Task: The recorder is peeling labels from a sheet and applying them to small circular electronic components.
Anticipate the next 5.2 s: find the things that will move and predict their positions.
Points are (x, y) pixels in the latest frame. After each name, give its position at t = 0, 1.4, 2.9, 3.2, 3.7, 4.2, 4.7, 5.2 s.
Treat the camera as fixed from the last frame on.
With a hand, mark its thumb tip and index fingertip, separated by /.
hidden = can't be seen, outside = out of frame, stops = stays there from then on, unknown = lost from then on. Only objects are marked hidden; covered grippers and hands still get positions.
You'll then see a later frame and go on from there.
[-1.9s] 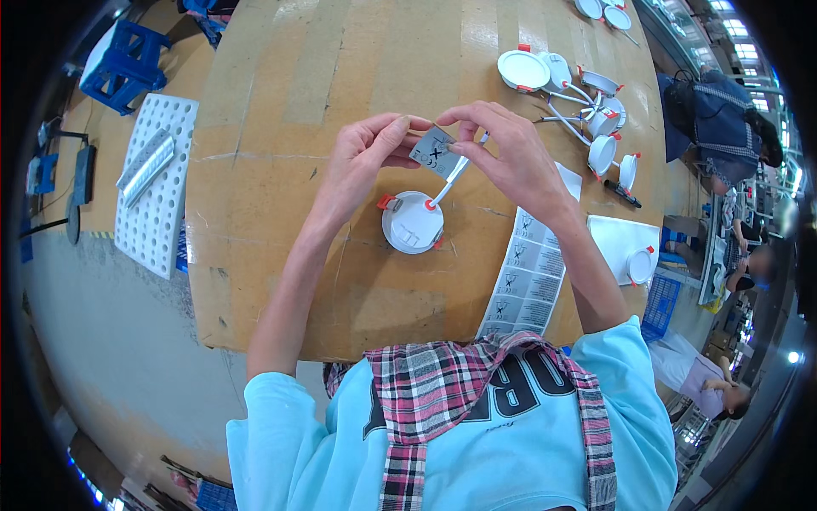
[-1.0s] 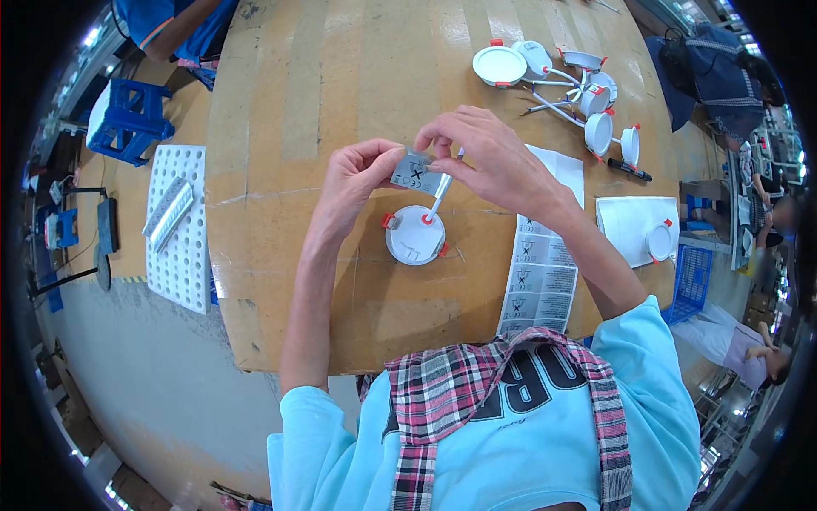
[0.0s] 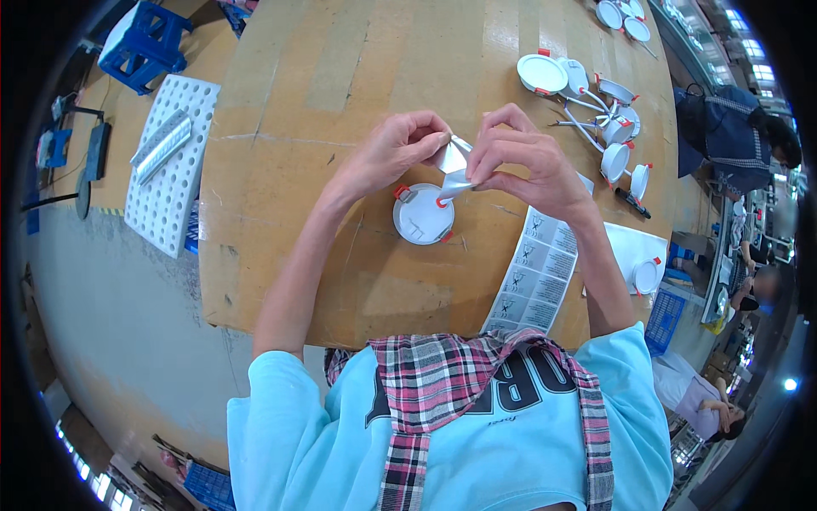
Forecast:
silver printed label: (453, 165) (469, 154) (475, 154) (468, 147) stops
left hand: (445, 136)/(447, 146) (463, 141)/(461, 110) (458, 154)/(468, 114) (453, 148)/(457, 121) stops
right hand: (480, 183)/(487, 174) (505, 184)/(499, 167) (494, 162)/(490, 140) (490, 150)/(490, 118) (484, 143)/(486, 112) (484, 141)/(486, 114) (489, 139)/(481, 122) (488, 138)/(480, 122)

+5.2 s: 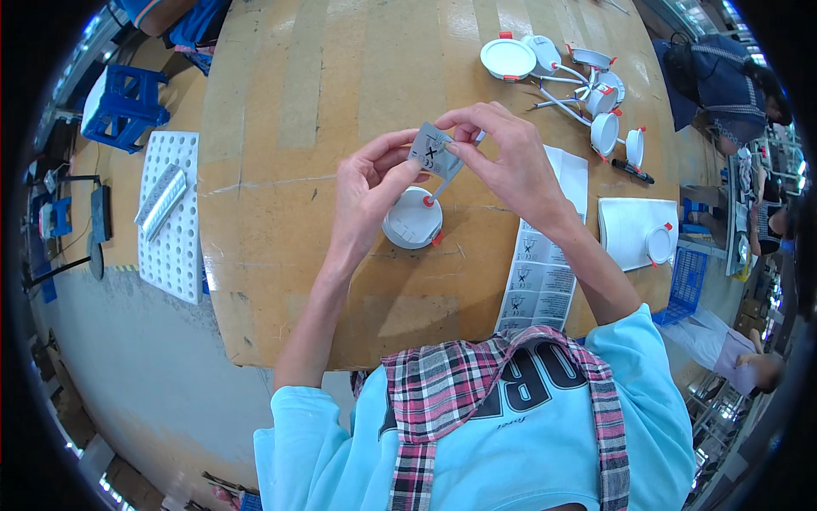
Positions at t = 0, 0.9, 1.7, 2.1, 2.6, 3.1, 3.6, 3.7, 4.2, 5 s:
round white downlight with cable: (412, 218) (411, 217) (411, 216) (408, 229) (408, 228) (404, 226) (403, 228) (404, 229) (401, 226) (404, 199)
silver printed label: (437, 152) (435, 146) (424, 150) (419, 166) (415, 162) (417, 163) (411, 161) (415, 162) (416, 166) (414, 130)
left hand: (421, 158)/(424, 134) (410, 177)/(425, 135) (405, 137)/(413, 138) (420, 139)/(421, 141) (417, 142)/(419, 145) (405, 138)/(413, 146) (411, 148)/(413, 157) (414, 151)/(416, 158) (413, 154)/(413, 160) (409, 224)/(411, 192)
right hand: (459, 143)/(447, 128) (444, 151)/(446, 112) (445, 157)/(428, 102) (445, 160)/(451, 96) (438, 159)/(434, 156) (437, 154)/(430, 164) (439, 154)/(429, 162) (439, 156)/(430, 165) (432, 170)/(428, 171) (450, 137)/(437, 134)

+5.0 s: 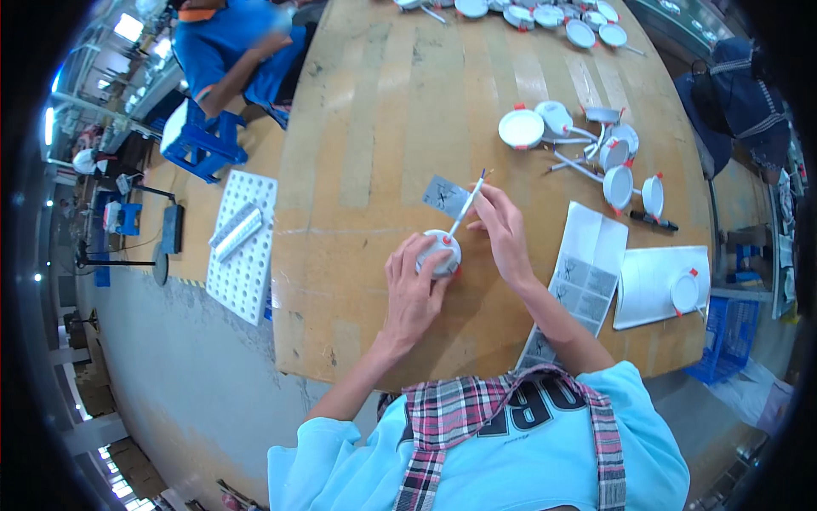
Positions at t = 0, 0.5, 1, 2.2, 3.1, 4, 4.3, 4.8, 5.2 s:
long sheet of silver labels: (578, 284) (578, 284) (578, 291) (500, 278) (504, 275) (524, 274) (536, 281) (527, 278) (515, 279)
round white downlight with cable: (521, 128) (521, 128) (521, 128) (521, 128) (425, 141) (433, 239) (443, 241) (419, 234) (419, 234)
silver printed label: hidden hidden hidden (490, 246) (494, 253) (526, 246) (538, 246) (529, 249) (518, 256)
left hand: (444, 274)/(444, 248) (469, 166)/(466, 165) (555, 274)/(549, 239) (462, 218)/(435, 183) (440, 169)/(429, 131) (409, 216)/(402, 206) (450, 259)/(438, 218) (510, 257)/(477, 194) (489, 250)/(480, 211)
right hand: (473, 202)/(466, 199) (481, 217)/(488, 186) (486, 276)/(475, 273) (514, 222)/(536, 188) (514, 229)/(531, 193) (552, 221)/(561, 195) (563, 219)/(569, 195) (549, 223)/(574, 192) (542, 232)/(566, 198)

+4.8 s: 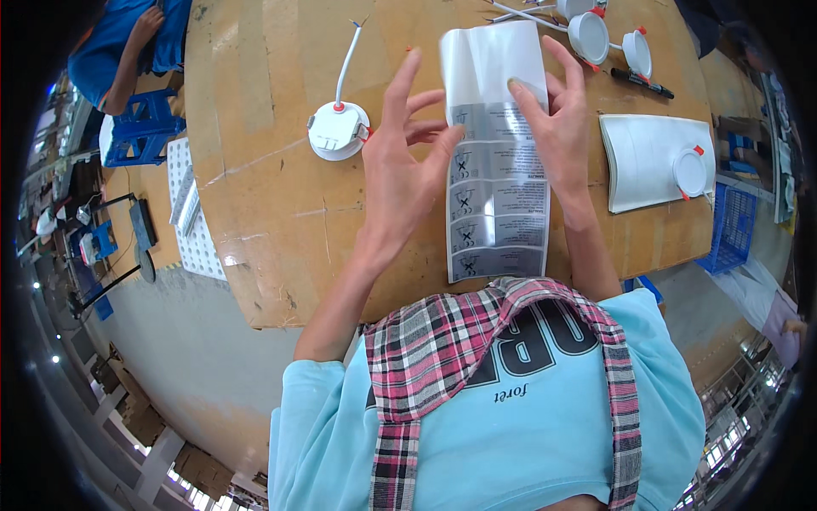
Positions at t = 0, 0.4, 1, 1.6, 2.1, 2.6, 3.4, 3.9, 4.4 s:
long sheet of silver labels: (497, 160) (485, 169) (491, 171) (498, 175) (497, 177) (499, 181) (500, 172) (504, 165) (506, 178)
silver printed label: (497, 123) (483, 133) (478, 141) (490, 153) (492, 156) (484, 164) (515, 173) (719, 142) (435, 79)
left hand: (470, 135)/(408, 63) (442, 132)/(422, 86) (425, 121)/(420, 81) (438, 138)/(411, 81) (440, 139)/(412, 86) (445, 141)/(446, 120) (454, 137)/(453, 142) (455, 123)/(446, 130) (380, 141)/(362, 121)
right hand: (517, 86)/(545, 49) (510, 100)/(536, 57) (467, 134)/(467, 120) (474, 143)/(486, 129) (476, 150)/(487, 138) (479, 158)/(487, 142) (502, 179)/(503, 166) (723, 87)/(723, 103) (417, 50)/(419, 36)

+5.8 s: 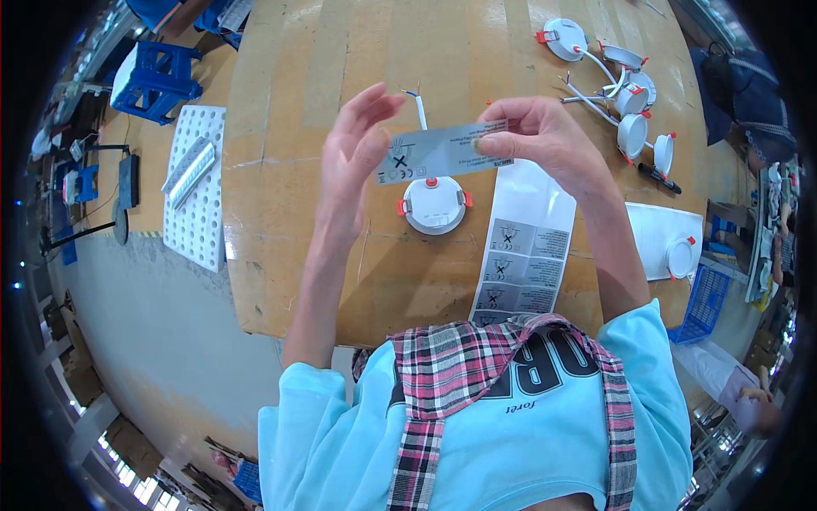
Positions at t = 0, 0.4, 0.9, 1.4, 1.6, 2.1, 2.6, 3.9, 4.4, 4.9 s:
silver printed label: (443, 152) (430, 148) (427, 136) (424, 134) (423, 134) (424, 135) (424, 136) (430, 139) (423, 136) (423, 139)
left hand: (379, 123)/(375, 91) (417, 143)/(413, 146) (414, 127)/(412, 130) (411, 125)/(407, 132) (409, 125)/(407, 132) (409, 126)/(408, 131) (409, 126)/(409, 128) (418, 134)/(416, 130) (418, 131)/(416, 128) (428, 133)/(427, 129)
right hand: (482, 139)/(478, 132) (464, 136)/(456, 120) (460, 128)/(450, 118) (456, 128)/(449, 118) (456, 127)/(450, 117) (456, 128)/(452, 114) (456, 130)/(454, 115) (497, 108)/(501, 89) (455, 136)/(452, 129) (440, 118)/(436, 112)

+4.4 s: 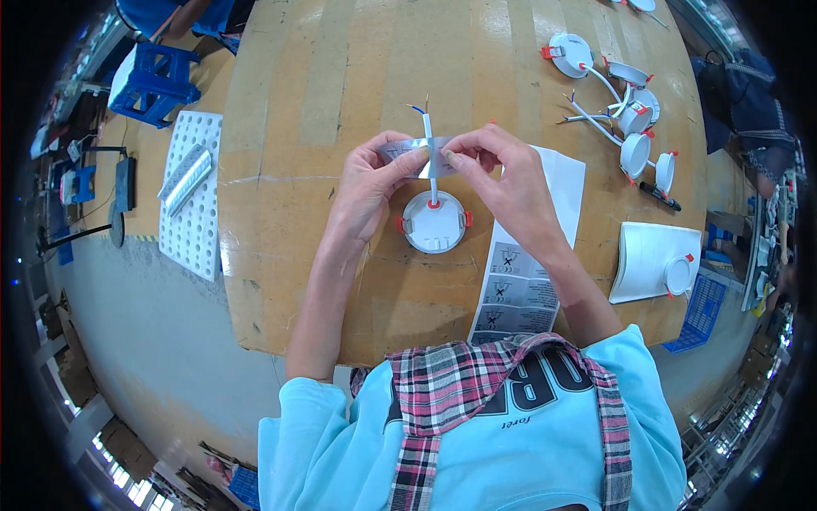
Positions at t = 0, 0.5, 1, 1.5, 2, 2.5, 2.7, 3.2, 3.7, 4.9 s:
round white downlight with cable: (434, 221) (435, 221) (433, 222) (437, 214) (450, 208) (460, 196) (460, 193) (461, 189) (464, 196) (470, 200)
silver printed label: (426, 157) (426, 160) (419, 158) (437, 147) (464, 139) (488, 128) stops
left hand: (421, 152)/(418, 148) (431, 155)/(430, 149) (434, 155)/(428, 139) (429, 193)/(414, 176) (462, 199)/(459, 185) (473, 188)/(480, 170) (478, 187)/(485, 170) (481, 188)/(488, 172) (484, 189)/(490, 171) (468, 148)/(466, 125)
right hand: (459, 158)/(456, 151) (444, 139)/(440, 132) (438, 137)/(440, 134) (464, 134)/(462, 134) (501, 137)/(499, 134) (517, 150)/(505, 145) (522, 148)/(508, 146) (524, 146)/(511, 141) (523, 145)/(510, 141) (525, 108)/(528, 95)

